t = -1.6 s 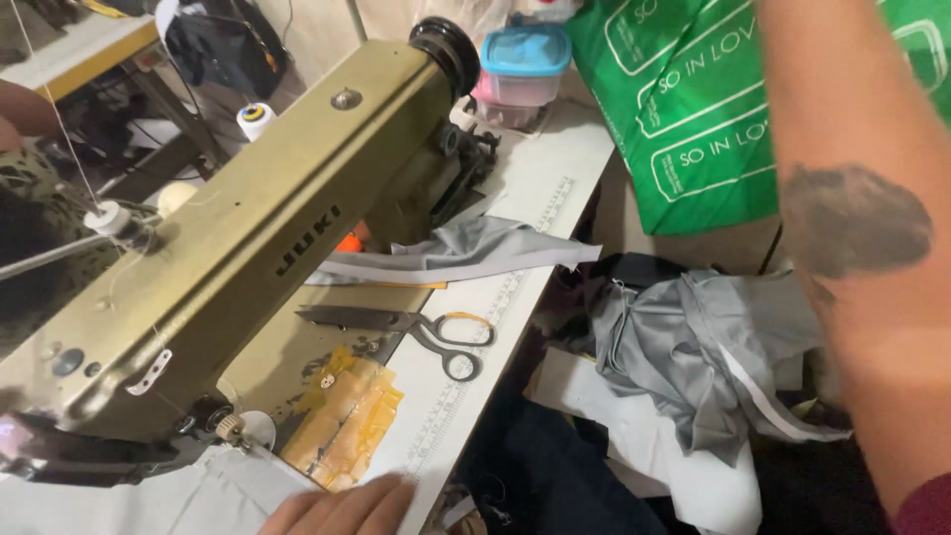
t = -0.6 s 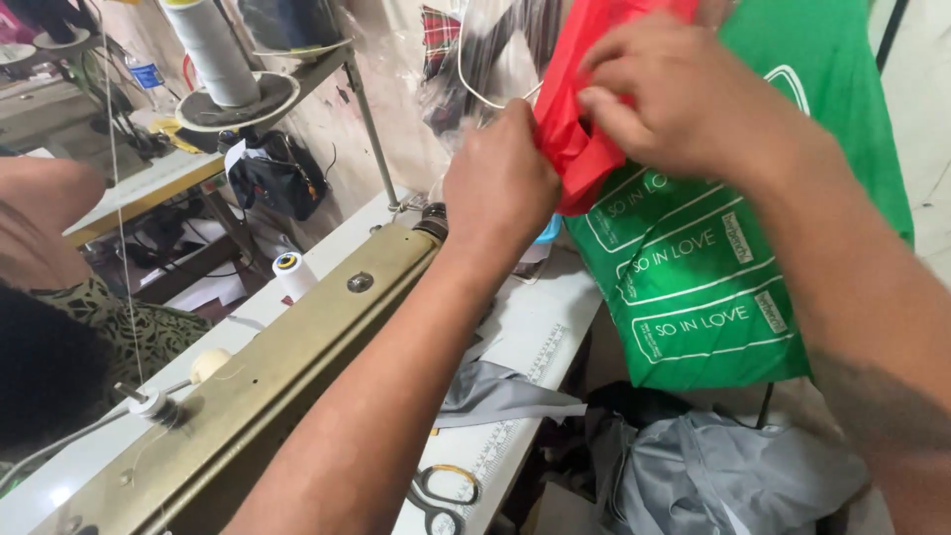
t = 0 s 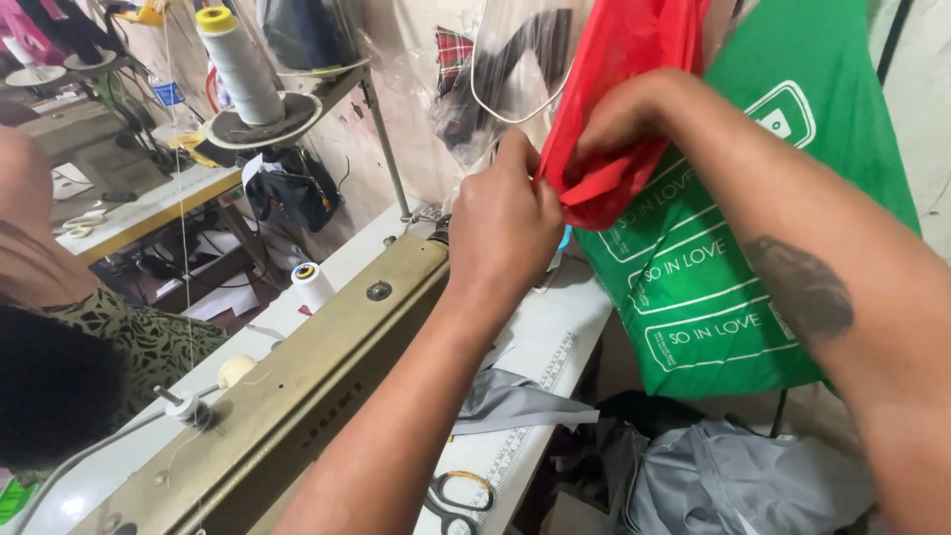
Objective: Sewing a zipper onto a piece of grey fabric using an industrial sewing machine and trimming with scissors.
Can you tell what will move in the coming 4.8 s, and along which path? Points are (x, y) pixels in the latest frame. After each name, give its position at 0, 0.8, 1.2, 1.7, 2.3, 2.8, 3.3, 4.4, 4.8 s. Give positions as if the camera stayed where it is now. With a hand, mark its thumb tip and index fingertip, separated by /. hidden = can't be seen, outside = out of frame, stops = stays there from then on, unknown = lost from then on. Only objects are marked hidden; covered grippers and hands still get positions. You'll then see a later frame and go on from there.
black zipper: hidden hidden hidden hidden (615, 40) (609, 61) (496, 400) outside outside
red bag: (617, 111) (612, 115) (609, 113) (615, 112) (599, 118) (597, 106) (435, 251) hidden hidden
left hand: (532, 187)/(527, 180) (522, 189)/(515, 184) (518, 188)/(509, 184) (532, 187)/(519, 184) (539, 223)/(513, 214) outside/(467, 499) outside outside outside
right hand: (567, 178)/(570, 181) (604, 66)/(600, 44) (591, 77)/(603, 93) (647, 55)/(612, 45) (630, 39)/(624, 47) (748, 17)/outside (491, 400)/(463, 272) outside outside

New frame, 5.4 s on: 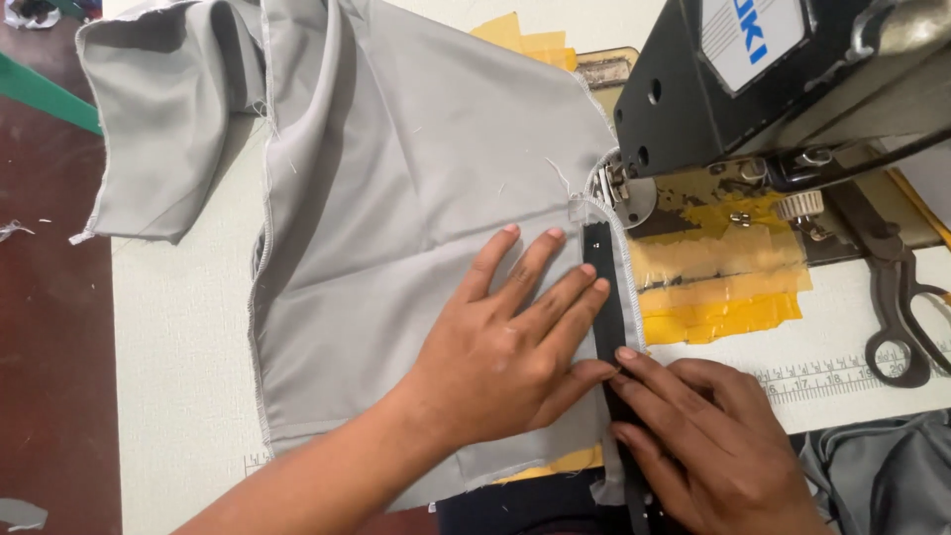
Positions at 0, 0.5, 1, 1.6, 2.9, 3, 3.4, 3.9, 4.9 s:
black zipper: (615, 364) (614, 357) (623, 366) (651, 360) (637, 326) (634, 323) (635, 319) (642, 354) (646, 345)
grey fabric garment piece: (423, 238) (435, 241) (465, 280) (553, 263) (398, 261) (404, 258) (401, 255) (450, 252) (561, 227)
left hand: (618, 365)/(601, 287) (611, 350)/(599, 273) (612, 354)/(604, 267) (644, 348)/(628, 261) (637, 357)/(615, 247) (632, 351)/(618, 237) (635, 351)/(618, 240) (642, 341)/(621, 234) (641, 327)/(615, 226)
right hand: (623, 431)/(618, 373) (634, 417)/(623, 367) (631, 332)/(618, 270) (641, 331)/(639, 257) (652, 314)/(635, 242) (650, 311)/(634, 235) (655, 309)/(638, 232) (648, 319)/(637, 250) unknown

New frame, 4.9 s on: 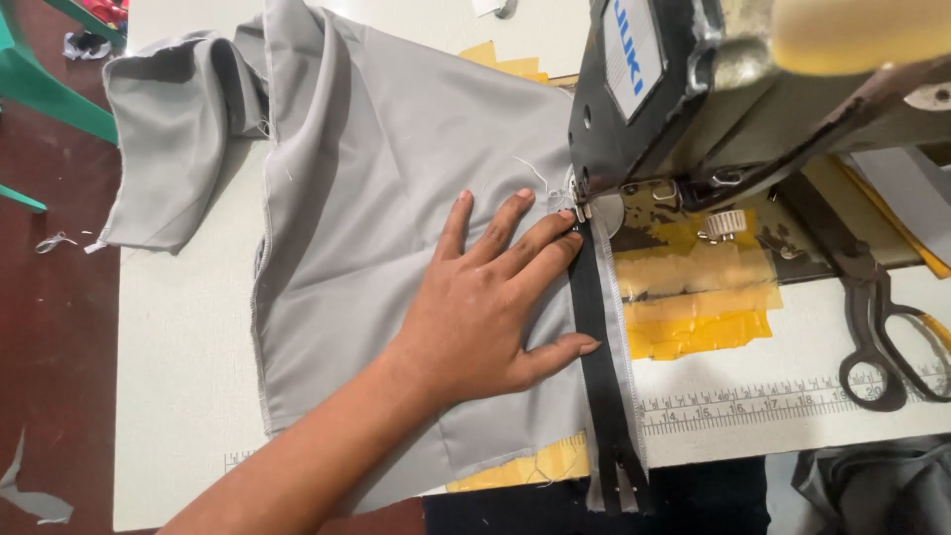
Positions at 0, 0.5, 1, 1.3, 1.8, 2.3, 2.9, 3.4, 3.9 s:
black zipper: (599, 360) (601, 365) (600, 362) (598, 362) (603, 316) (604, 316) (608, 319) (596, 353) (604, 345)
grey fabric garment piece: (413, 245) (413, 253) (407, 242) (410, 237) (419, 225) (423, 222) (426, 224) (410, 243) (423, 243)

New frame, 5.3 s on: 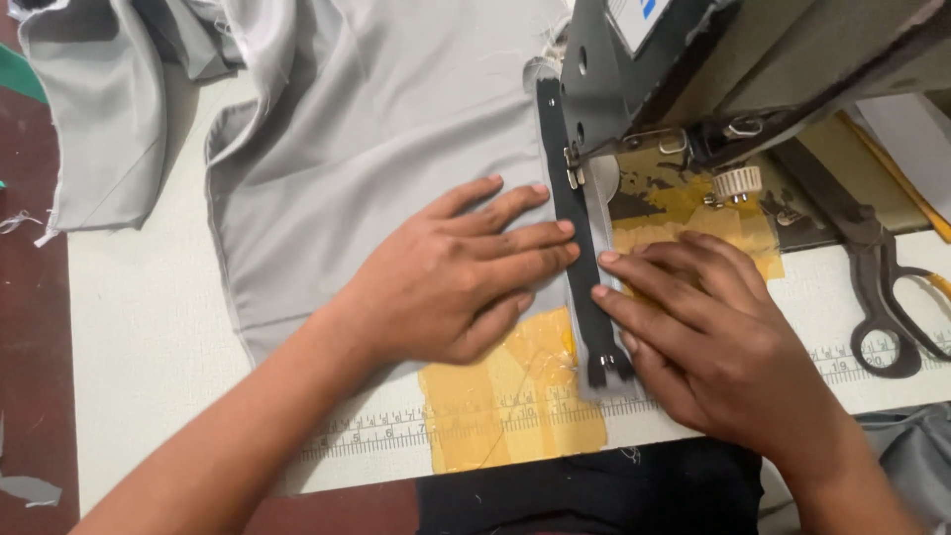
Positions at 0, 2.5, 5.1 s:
black zipper: (576, 235) (520, 108) (486, 226)
grey fabric garment piece: (379, 141) (304, 75) (255, 148)
left hand: (533, 296)/(580, 258) (490, 181)/(546, 166) (481, 380)/(537, 280)

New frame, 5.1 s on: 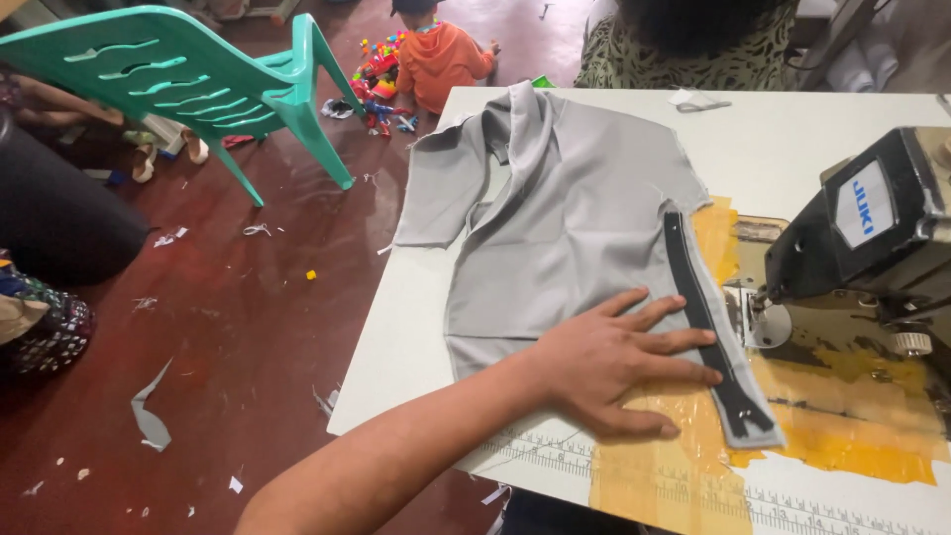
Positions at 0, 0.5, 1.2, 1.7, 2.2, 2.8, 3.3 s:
black zipper: (703, 327) (682, 364) (692, 361) (699, 439) (665, 404) (659, 385) (666, 388)
grey fabric garment piece: (565, 238) (551, 266) (558, 270) (568, 319) (514, 338) (502, 344) (513, 350)
left hand: (678, 431)/(726, 380) (702, 498)/(729, 440) (697, 450)/(719, 448) outside/(749, 518) (605, 400)/(586, 314) (655, 452)/(655, 371) (745, 463)/(725, 462)

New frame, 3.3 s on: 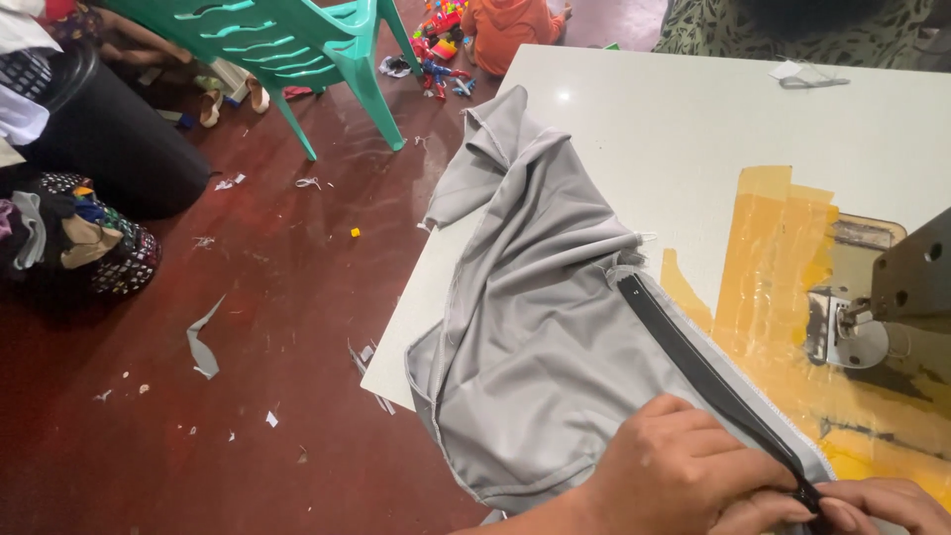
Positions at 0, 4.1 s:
black zipper: (713, 389) (647, 299)
grey fabric garment piece: (550, 327) (530, 332)
left hand: (804, 485)/(779, 479) (672, 387)/(672, 301)
right hand: (827, 502)/(813, 495) outside

